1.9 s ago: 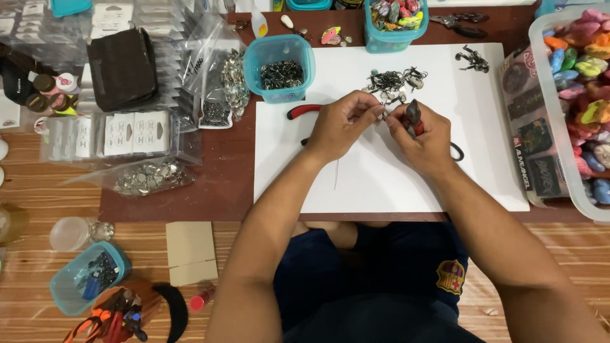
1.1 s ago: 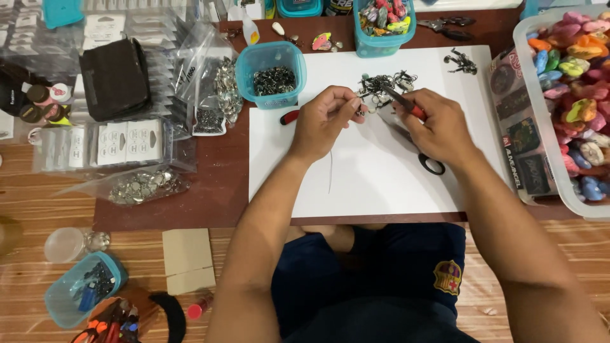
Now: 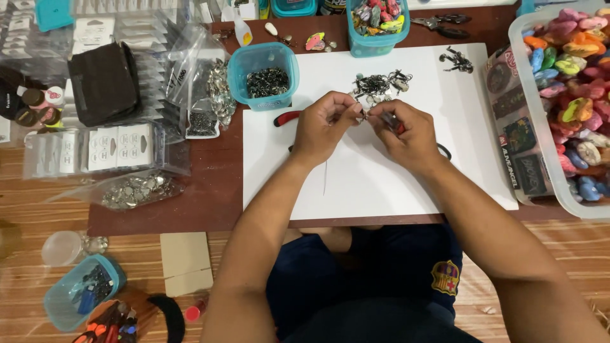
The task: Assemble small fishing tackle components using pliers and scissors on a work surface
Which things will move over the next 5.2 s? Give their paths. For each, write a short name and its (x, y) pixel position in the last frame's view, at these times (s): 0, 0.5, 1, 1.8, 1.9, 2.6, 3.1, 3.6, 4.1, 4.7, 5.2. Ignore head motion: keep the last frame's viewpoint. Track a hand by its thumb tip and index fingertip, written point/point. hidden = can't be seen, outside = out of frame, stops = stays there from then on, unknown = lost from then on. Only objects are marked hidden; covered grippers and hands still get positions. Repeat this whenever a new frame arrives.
long-nose pliers with red handles: (394, 123) (397, 113) (397, 123) (406, 124) (409, 125) (401, 127) (392, 125) (385, 131) stops
bunch of black hooks with silver blades: (267, 83) (267, 83) (267, 83) (267, 83) (267, 83) (267, 83) (267, 83) (267, 83) (267, 83) (270, 78) (281, 74)
small fishing hook with silver blade: (364, 114) (367, 115) (358, 108) (361, 111) (362, 111) (357, 111) (349, 108) (348, 97) (356, 99) hidden hidden
left hand: (360, 109)/(358, 109) (356, 127)/(357, 120) (356, 117)/(362, 101) (361, 118)/(370, 102) (361, 118)/(371, 101) (357, 119)/(368, 106) (347, 114)/(357, 100) (345, 101)/(342, 88) (352, 108)/(350, 100) (304, 89)/(289, 69) (297, 85)/(291, 89)
right hand: (374, 121)/(373, 114) (386, 126)/(385, 117) (404, 132)/(395, 122) (404, 137)/(394, 136) (404, 138)/(394, 136) (401, 136)/(396, 131) (400, 134)/(387, 115) (387, 143)/(382, 119) (364, 115)/(355, 91) (395, 85)/(393, 68) (384, 94)/(382, 82)

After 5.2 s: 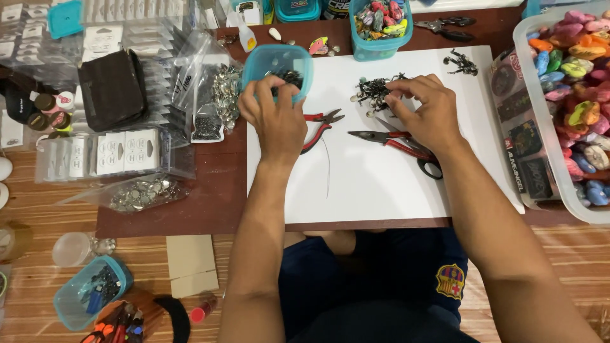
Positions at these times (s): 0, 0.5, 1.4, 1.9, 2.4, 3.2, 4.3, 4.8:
square blue plastic tub: (276, 74) (362, 84) (354, 107) (352, 109) (351, 100) (270, 82) stops
bunch of black hooks with silver blades: (287, 80) (363, 93) (352, 111) (346, 141) (348, 152) stops
left hand: (303, 90)/(296, 95) (354, 116)/(347, 120) (312, 90)/(316, 80) (318, 94)/(327, 84) (342, 117)/(326, 76) (247, 83)/(233, 63) (303, 94)/(305, 81) (349, 128)/(354, 117)
right hand: (389, 99)/(387, 88) (386, 98)/(387, 69) (371, 138)/(375, 77) (368, 144)/(370, 86) (373, 133)/(376, 73) (375, 109)/(379, 69) (380, 116)/(376, 100) (360, 140)/(359, 132)

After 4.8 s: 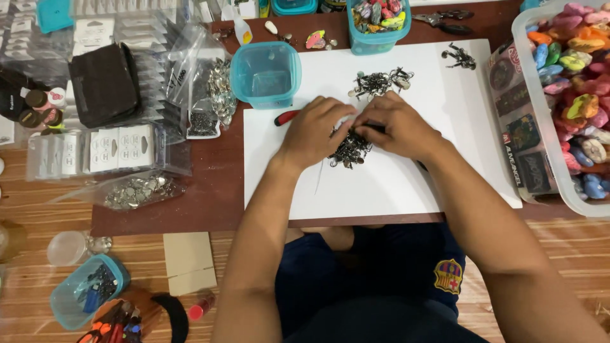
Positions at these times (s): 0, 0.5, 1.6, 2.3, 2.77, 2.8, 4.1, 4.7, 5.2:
left hand: (350, 122)/(355, 110) (340, 120)/(342, 107) (356, 130)/(361, 123) (352, 117)/(353, 106) (357, 118)/(357, 105) (356, 117)/(356, 103) (354, 116)/(357, 104) (353, 112)/(356, 102) (352, 119)/(362, 104)
right hand: (362, 134)/(361, 126) (367, 132)/(369, 126) (370, 127)/(374, 126) (369, 124)/(370, 123) (369, 121)/(370, 119) (368, 122)/(369, 119) (367, 125)/(367, 114) (367, 129)/(365, 118) (370, 126)/(370, 119)

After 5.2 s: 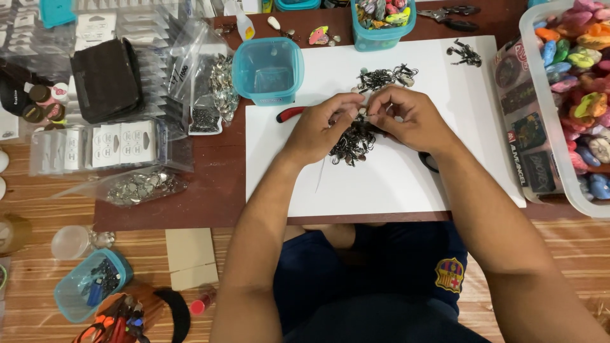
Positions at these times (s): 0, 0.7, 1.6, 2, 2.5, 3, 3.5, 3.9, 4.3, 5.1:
long-nose pliers with red handles: hidden (409, 139) (409, 139) (409, 139) (409, 139) (409, 139) (409, 139) (409, 139) (409, 139) (424, 135)
small pliers with red and black handles: (290, 114) (290, 114) (356, 119) (349, 117) (323, 115) (297, 118) (349, 149) (358, 148) (357, 148) (350, 146)
bunch of black hooks with silver blades: (354, 142) (354, 142) (361, 140) (357, 130) (345, 127) (325, 117) (326, 109) stops
small black fishing hook with swivel: (363, 111) (370, 108) (388, 110) (402, 114) (395, 120) (387, 126) (378, 133) (385, 132) (383, 133) (374, 137)
left hand: (353, 114)/(363, 99) (341, 112)/(346, 105) (379, 159)/(352, 116) (358, 136)/(343, 109) (340, 105)/(329, 100) (308, 109)/(312, 118) (355, 144)/(358, 140) (365, 145)/(363, 147) (365, 144)/(358, 148) (359, 144)/(342, 145)
right hand: (371, 121)/(371, 114) (379, 111)/(380, 107) (396, 111)/(400, 108) (405, 119)/(413, 115) (354, 123)/(360, 119) (329, 122)/(330, 121) (386, 135)/(392, 132) (389, 135)/(396, 135) (386, 136)/(392, 135) (413, 137)/(421, 117)

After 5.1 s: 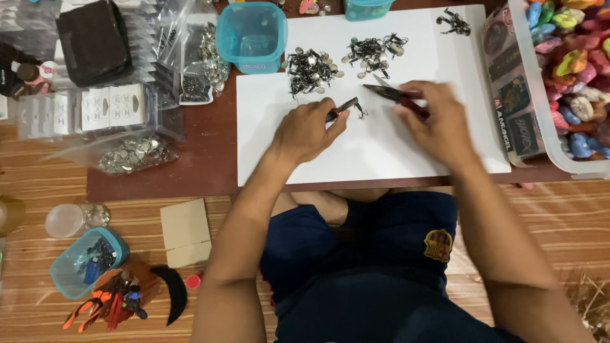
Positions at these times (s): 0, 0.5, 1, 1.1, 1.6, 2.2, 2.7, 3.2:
long-nose pliers with red handles: (404, 98) (410, 98) (381, 130) (378, 135) (357, 126) stops
small pliers with red and black handles: (335, 112) (327, 105) (321, 88) (318, 86) (322, 87) (325, 89) stops
small black fishing hook with swivel: (360, 110) (353, 104) (348, 89) (345, 87) (348, 85) (352, 85) (353, 93) (351, 88)
left hand: (345, 115)/(330, 119) (340, 108)/(322, 116) (332, 90)/(310, 96) (331, 88)/(308, 96) (336, 89)/(312, 96) (340, 88)/(319, 94) (343, 97)/(324, 97) (343, 95)/(324, 96)
right hand: (399, 110)/(406, 90) (416, 117)/(419, 103) (384, 142)/(372, 111) (382, 147)/(370, 110) (363, 140)/(359, 92) (365, 132)/(362, 88) (371, 134)/(367, 92) (365, 136)/(365, 91)

